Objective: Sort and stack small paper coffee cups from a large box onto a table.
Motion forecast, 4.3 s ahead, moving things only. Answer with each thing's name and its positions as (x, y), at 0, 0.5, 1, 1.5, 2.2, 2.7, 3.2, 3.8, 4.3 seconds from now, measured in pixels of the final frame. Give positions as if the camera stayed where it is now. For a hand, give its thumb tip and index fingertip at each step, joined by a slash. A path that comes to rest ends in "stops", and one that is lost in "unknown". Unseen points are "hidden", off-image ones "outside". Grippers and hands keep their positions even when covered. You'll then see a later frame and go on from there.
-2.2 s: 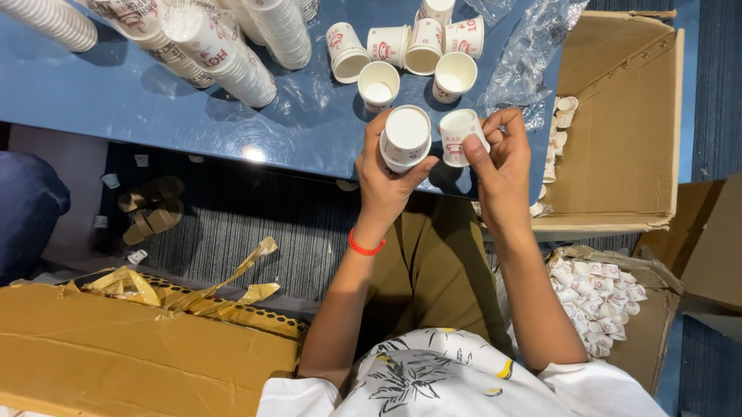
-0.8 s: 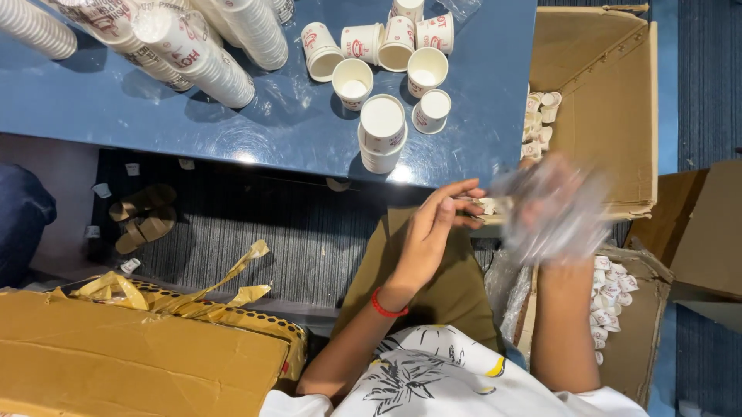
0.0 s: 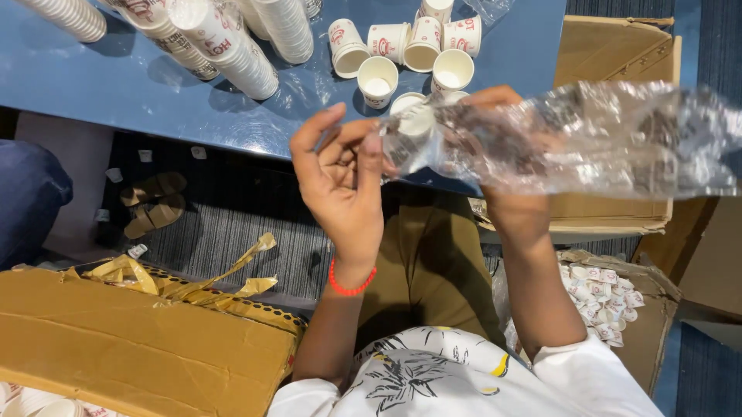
stack of paper cups: (410, 125) (410, 125) (417, 142) (401, 192) (430, 184) (423, 175) (437, 199) (382, 165) (270, 77)
clear plastic sleeve: (556, 139) (432, 126) (439, 123) (399, 176) (430, 182) (438, 170) (439, 198) (385, 165) (272, 77)
left hand: (373, 138)/(341, 112) (383, 133)/(385, 123) (382, 175)/(381, 147) (408, 238)/(393, 223) (475, 257)/(446, 242) (447, 195)/(419, 179) (461, 213)/(442, 194) (336, 179)/(298, 150) (310, 98)/(242, 75)
right hand: (470, 161)/(466, 114) (459, 120)/(454, 97) (431, 167)/(428, 147) (430, 233)/(436, 204) (472, 213)/(486, 222) (442, 210)/(451, 186) (432, 235)/(445, 203) (392, 197)/(460, 174) (389, 159)/(397, 121)

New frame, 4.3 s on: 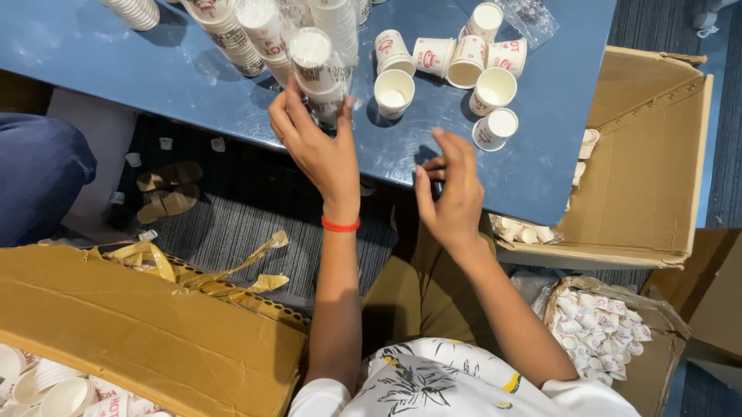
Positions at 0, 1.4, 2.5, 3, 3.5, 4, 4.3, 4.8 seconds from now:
stack of paper cups: (319, 79) (319, 32) stops
clear plastic sleeve: (319, 79) (319, 32) stops
white paper cup: (495, 129) (511, 125) (469, 146) (469, 146) (469, 146) hidden hidden hidden
white paper cup: (393, 94) (456, 139) hidden hidden hidden hidden hidden hidden
white paper cup: (393, 52) (393, 52) (400, 40) (405, 72) (397, 103) (488, 138) (495, 137) hidden
white paper cup: (434, 56) (434, 56) (465, 36) (462, 63) (470, 74) stops
white paper cup: (467, 61) (467, 61) (467, 61) (483, 96) (502, 84) stops
white paper cup: (507, 56) (507, 56) hidden (528, 75) (547, 90) stops
white paper cup: (483, 22) (483, 22) (496, 17) (502, 50) (517, 52) stops
white paper cup: (493, 90) (493, 90) (493, 90) (505, 122) (516, 126) (518, 133) (537, 129) (497, 141)
stack of paper cups: hidden hidden (467, 149) (467, 149) (467, 149) (473, 146) (481, 147) (484, 152)
left hand: (352, 101)/(292, 74) (458, 157)/(455, 123) (467, 62)/outside (447, 103)/(446, 74) (418, 125)/(407, 109) (499, 148)/(477, 132) (491, 159)/(479, 108) (488, 167)/(481, 120)
right hand: (422, 167)/(437, 131) (504, 133)/(527, 121) (505, 23)/(491, 6) (498, 81)/(476, 91) (488, 151)/(509, 109) (494, 155)/(512, 116) (510, 148)/(568, 99) (484, 164)/(466, 124)

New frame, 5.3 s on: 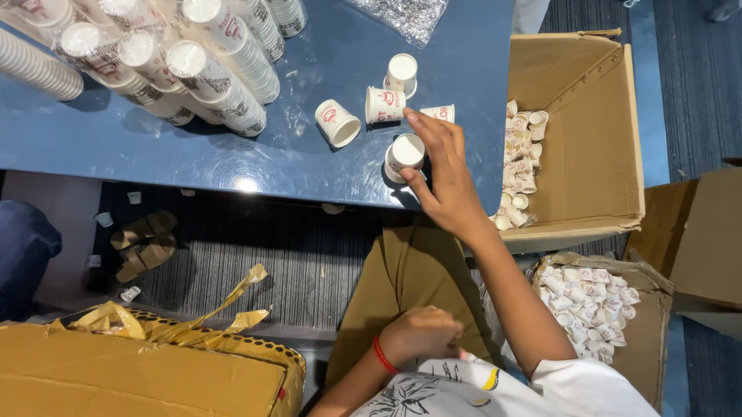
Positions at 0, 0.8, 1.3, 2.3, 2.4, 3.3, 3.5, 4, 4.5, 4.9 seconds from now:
white paper cup: (337, 123) (337, 123) (337, 123) (401, 149) (397, 158) (392, 155) hidden hidden hidden hidden
white paper cup: (385, 105) (385, 105) (385, 105) (385, 105) (385, 105) (398, 113) (417, 111) (399, 127) hidden hidden
white paper cup: (438, 116) (438, 116) (421, 139) hidden hidden hidden hidden hidden hidden hidden
white paper cup: (401, 74) (401, 74) (401, 74) (401, 74) (401, 74) (318, 119) (349, 125) hidden hidden hidden
stack of paper cups: (403, 160) (397, 156) (404, 176) (403, 156) (398, 163) (386, 154) (386, 154) (388, 153) (368, 148) (368, 148)
large cardboard box of cups: (570, 139) (570, 139) (570, 139) (570, 139) (570, 139) (570, 139) (570, 139) (570, 139) (531, 137) (539, 179)
left hand: (465, 351)/(452, 336) (473, 351)/(461, 339) (320, 190)/(315, 192) (420, 163)/(382, 127) (417, 166)/(392, 129) (356, 130)/(321, 107) (386, 143)/(350, 111) (411, 169)/(385, 134) (480, 242)/(484, 221) (502, 209)/(490, 188)
right hand: (397, 169)/(410, 117) (409, 156)/(412, 121) (441, 156)/(421, 120) (393, 176)/(431, 119) (408, 175)/(434, 112) (410, 141)/(405, 112) (422, 140)/(434, 108) (398, 172)/(392, 134) (499, 212)/(502, 199) (501, 282)/(493, 273)

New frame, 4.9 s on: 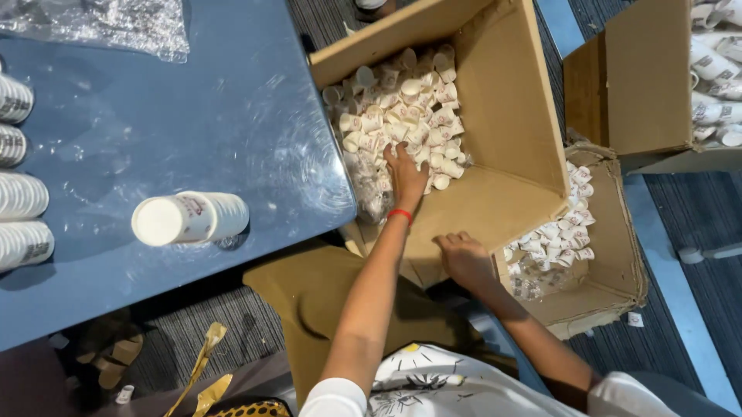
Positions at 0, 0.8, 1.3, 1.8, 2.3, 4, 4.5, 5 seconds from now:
large cardboard box of cups: (446, 133) (355, 392) stops
left hand: (425, 162)/(405, 142) (393, 178)/(376, 177) (382, 177)/(371, 181) (396, 175)/(383, 178) (404, 151)/(386, 147) outside outside (13, 377)/outside
right hand: (445, 248)/(435, 239) (410, 167)/(422, 142) (381, 131)/(390, 116) (407, 174)/(402, 174) (421, 149)/(417, 148) unknown

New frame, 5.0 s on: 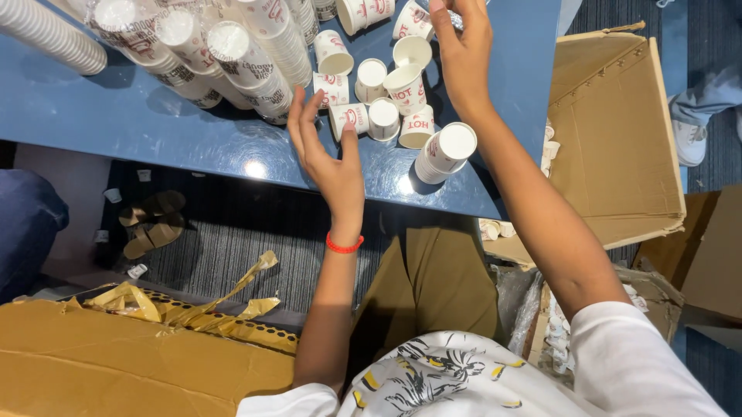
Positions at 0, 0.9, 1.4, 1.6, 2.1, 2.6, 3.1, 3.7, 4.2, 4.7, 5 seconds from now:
stack of paper cups: (445, 153) (445, 153) (438, 149) (445, 158) (444, 161) (444, 161) (439, 153) (446, 161) (423, 163) stops
white paper cup: (349, 119) (357, 138) (442, 139) hidden hidden hidden hidden hidden hidden hidden hidden
white paper cup: (414, 21) (470, 33) (504, 117) (457, 149) (455, 150) (455, 150) hidden hidden hidden hidden hidden
white paper cup: (384, 118) (384, 118) (384, 118) (384, 118) (386, 129) (378, 122) (449, 150) hidden hidden hidden hidden
white paper cup: (416, 126) (416, 126) (416, 126) (416, 126) (450, 121) (476, 127) (478, 122) (460, 158) (428, 154) (428, 154) hidden
white paper cup: (406, 89) (406, 89) (406, 89) (406, 89) (406, 89) (406, 89) (406, 89) (406, 89) (416, 75) (475, 95) (487, 145)
white paper cup: (371, 80) (371, 80) (371, 80) (371, 80) (371, 80) (371, 80) (371, 80) (371, 80) (371, 80) (382, 93) (407, 109)
white paper cup: (330, 90) (330, 90) (330, 90) (330, 90) (330, 90) (330, 90) (330, 90) (330, 90) (330, 90) (337, 69) (353, 82)
left hand: (349, 125)/(323, 92) (381, 149)/(340, 113) (459, 157)/(429, 118) (453, 172)/(430, 130) (384, 161)/(377, 113) (385, 119)/(363, 100) (467, 158)/(442, 128) (468, 175)/(436, 130) (364, 154)/(370, 96) (382, 95)/(378, 68) (386, 108)/(373, 86)
right hand: (436, 6)/(436, 5) (456, 34)/(469, 14) (511, 121)/(522, 70) (437, 161)/(440, 113) (461, 151)/(456, 110) (462, 141)/(452, 99) (478, 137)/(476, 90) (469, 160)/(474, 152) (407, 126)/(402, 89) (480, 97)/(499, 98) (488, 159)/(515, 126)

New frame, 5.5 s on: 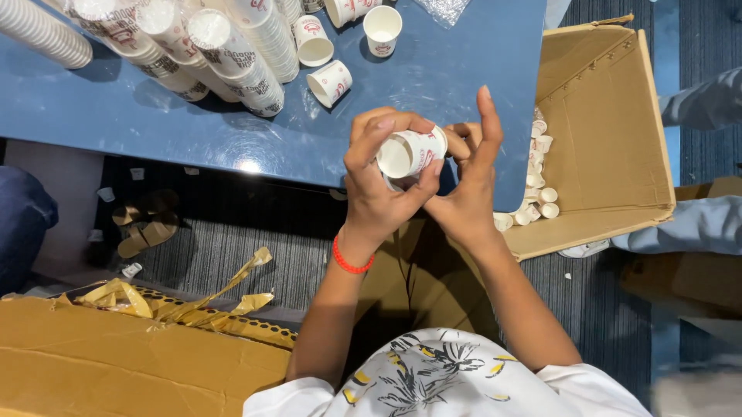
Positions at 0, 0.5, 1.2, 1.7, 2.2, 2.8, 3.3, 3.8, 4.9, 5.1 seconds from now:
stack of paper cups: (417, 166) (415, 147) (420, 128) (420, 128) (420, 128) (420, 128) (416, 121) (443, 150) (454, 195) (453, 192)
white paper cup: (408, 153) (416, 140) (426, 114) (426, 114) (426, 114) (426, 114) hidden hidden hidden hidden
clear plastic sleeve: hidden hidden (437, 12) (549, 71) (554, 262) (502, 281) (453, 81) (453, 128) (466, 195) (460, 194)
left hand: (440, 155)/(395, 118) (447, 156)/(417, 118) (380, 144)/(355, 105) (406, 201)/(406, 193) (471, 235)/(461, 231) (408, 185)/(412, 178) (379, 148)/(386, 120) (432, 217)/(409, 193) (460, 228)/(455, 196) (464, 216)/(453, 195)
right hand: (411, 172)/(482, 104) (409, 185)/(466, 108) (441, 17)/(449, 6) (564, 118)/(572, 105) (483, 218)/(487, 210) (483, 193)/(488, 178) (446, 143)/(442, 135) (450, 209)/(462, 197) (453, 234)/(476, 204) (450, 217)/(468, 198)

